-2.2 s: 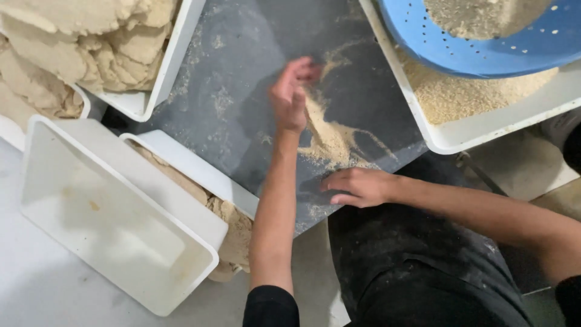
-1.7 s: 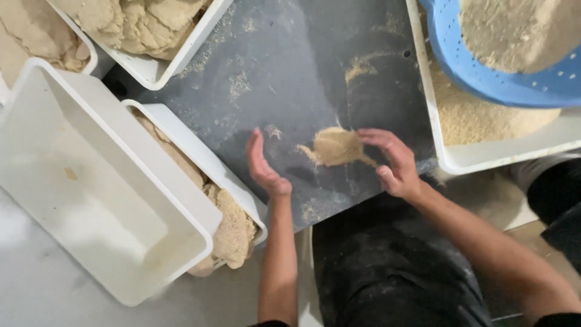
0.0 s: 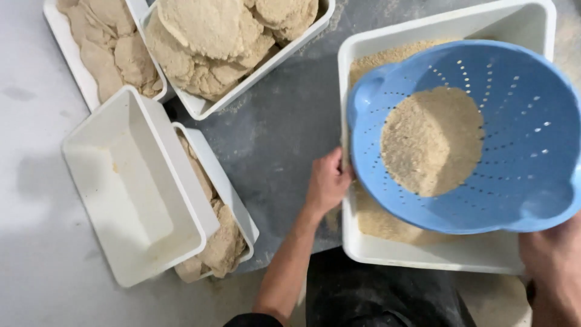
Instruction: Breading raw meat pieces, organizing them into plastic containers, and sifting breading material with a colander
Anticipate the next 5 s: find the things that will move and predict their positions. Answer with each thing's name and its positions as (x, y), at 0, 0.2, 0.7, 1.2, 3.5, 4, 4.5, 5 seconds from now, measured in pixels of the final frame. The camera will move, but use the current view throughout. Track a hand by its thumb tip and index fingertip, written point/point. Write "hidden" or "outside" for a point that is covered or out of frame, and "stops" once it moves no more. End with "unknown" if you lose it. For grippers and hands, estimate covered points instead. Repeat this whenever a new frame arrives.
blue plastic colander: (458, 138) (352, 151) (311, 148) (303, 144) (327, 209) stops
white tub of sifted breadcrumbs: (445, 141) (343, 164) (313, 149) (316, 138) (336, 197) stops
left hand: (348, 163)/(344, 171) (273, 162)/(278, 156) (331, 264)/(315, 245) (328, 247)/(315, 255) (282, 295)/(278, 280) (357, 64)/(344, 35) (427, 70)/(426, 18) outside
right hand: (499, 213)/(511, 198) (398, 227)/(398, 212) (338, 208)/(341, 202) (316, 266)/(313, 253) (392, 64)/(404, 25) (536, 101)/outside (463, 120)/(456, 71) (476, 75)/(456, 35)

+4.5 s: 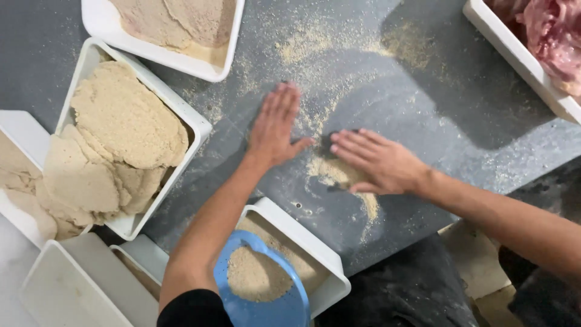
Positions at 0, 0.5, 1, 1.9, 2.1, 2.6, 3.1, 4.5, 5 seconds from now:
left hand: (315, 141)/(299, 93) (324, 81)/(302, 38) (275, 93)/(245, 64) (310, 151)/(289, 107) (319, 201)/(345, 153) (363, 219)/(381, 165) (343, 170)/(302, 161) (322, 265)/(313, 217) outside
right hand: (348, 196)/(332, 149) (339, 165)/(313, 129) (309, 167)/(288, 129) (351, 204)/(353, 147) (382, 232)/(382, 175) (365, 216)/(384, 162) (394, 200)/(394, 141) (356, 180)/(331, 199) (296, 255)/(281, 241)

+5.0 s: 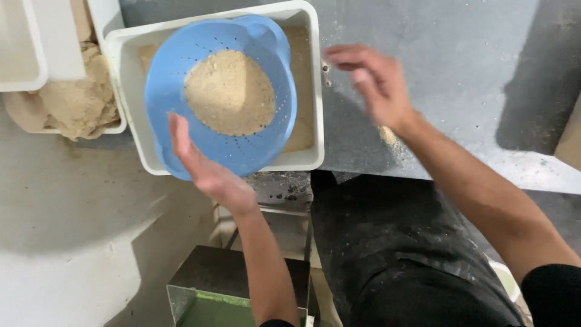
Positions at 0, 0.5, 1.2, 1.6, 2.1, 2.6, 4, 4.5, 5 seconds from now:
blue plastic colander: (221, 95) (221, 95) (221, 95) (221, 95) (221, 95) (221, 95) (228, 92) (229, 97) (187, 92)
left hand: (198, 186)/(177, 120) (343, 116)/(341, 80) (428, 183)/(418, 167) (394, 192)/(410, 184) (265, 216)/(284, 211) (202, 237)/(208, 218) (180, 139)/(178, 123) (99, 119)/(97, 104) (207, 116)/(206, 76)
right hand: (357, 73)/(330, 61) (417, 98)/(384, 101) (385, 170)/(374, 169) (391, 164)/(387, 179) (319, 154)/(298, 168) (263, 143)/(292, 92) (268, 141)/(277, 134) (286, 130)/(296, 120) (243, 128)/(254, 112)

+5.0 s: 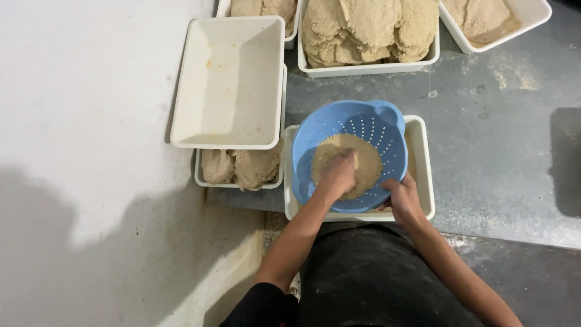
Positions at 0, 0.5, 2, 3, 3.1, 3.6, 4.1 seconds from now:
blue plastic colander: (350, 159) (351, 163) (354, 162) (358, 150) (343, 163) (361, 167) (359, 160)
left hand: (351, 177)/(352, 153) (361, 163)/(364, 141) (366, 158)/(373, 139) (363, 176)/(368, 163) (371, 168)/(374, 150) (351, 160)/(355, 152) (356, 191)/(365, 179)
right hand: (383, 184)/(386, 175) (387, 187)/(388, 180) (392, 186)/(394, 179) (392, 179)/(394, 171) (381, 188)/(382, 180) (405, 188)/(405, 183) (394, 186)/(396, 181)

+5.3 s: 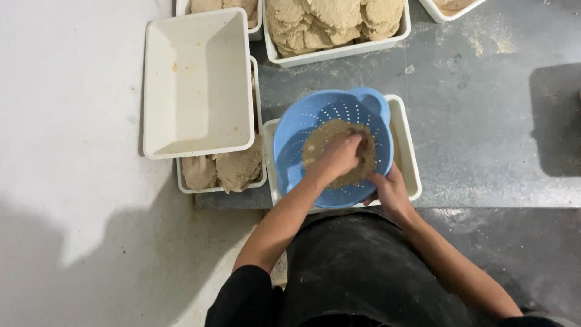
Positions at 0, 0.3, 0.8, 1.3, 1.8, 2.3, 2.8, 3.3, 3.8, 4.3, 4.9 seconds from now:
blue plastic colander: (334, 150) (342, 145) (338, 151) (350, 150) (346, 137) (335, 146) (350, 151) (374, 137) (361, 138) (328, 159) (351, 146)
left hand: (357, 158)/(361, 144) (354, 167)/(359, 161) (347, 146)/(353, 132) (331, 151)/(338, 140) (352, 166)/(359, 154) (346, 144)/(359, 130) (338, 146)/(342, 135) (262, 165)/(257, 188) (300, 172)/(290, 156) (305, 159)/(298, 148) (309, 167)/(304, 150)
right hand: (368, 172)/(370, 163) (377, 169)/(379, 162) (376, 170)/(379, 162) (391, 170)/(392, 163) (383, 162)/(386, 153) (375, 168)/(377, 160) (393, 165)/(396, 159) (412, 160)/(415, 153) (397, 162)/(401, 153) (371, 170)/(373, 165) (392, 164)/(396, 158)

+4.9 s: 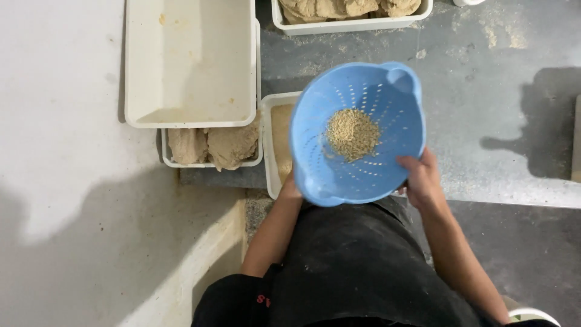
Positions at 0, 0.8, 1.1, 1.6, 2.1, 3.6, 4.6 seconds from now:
blue plastic colander: (358, 134) (328, 152) (333, 153) (372, 132) (343, 148) (369, 128) (366, 136)
left hand: (315, 154)/(309, 135) (298, 157)/(298, 151) (295, 156)/(295, 153) (316, 138)/(316, 141) (324, 126)/(323, 133) (305, 149)/(298, 138) (329, 157)/(317, 162)
right hand: (398, 157)/(402, 151) (376, 159)/(380, 153) (378, 161)/(380, 155) (419, 149)/(423, 145) (395, 152)/(398, 148) (410, 149)/(412, 145) (484, 166)/(475, 184)

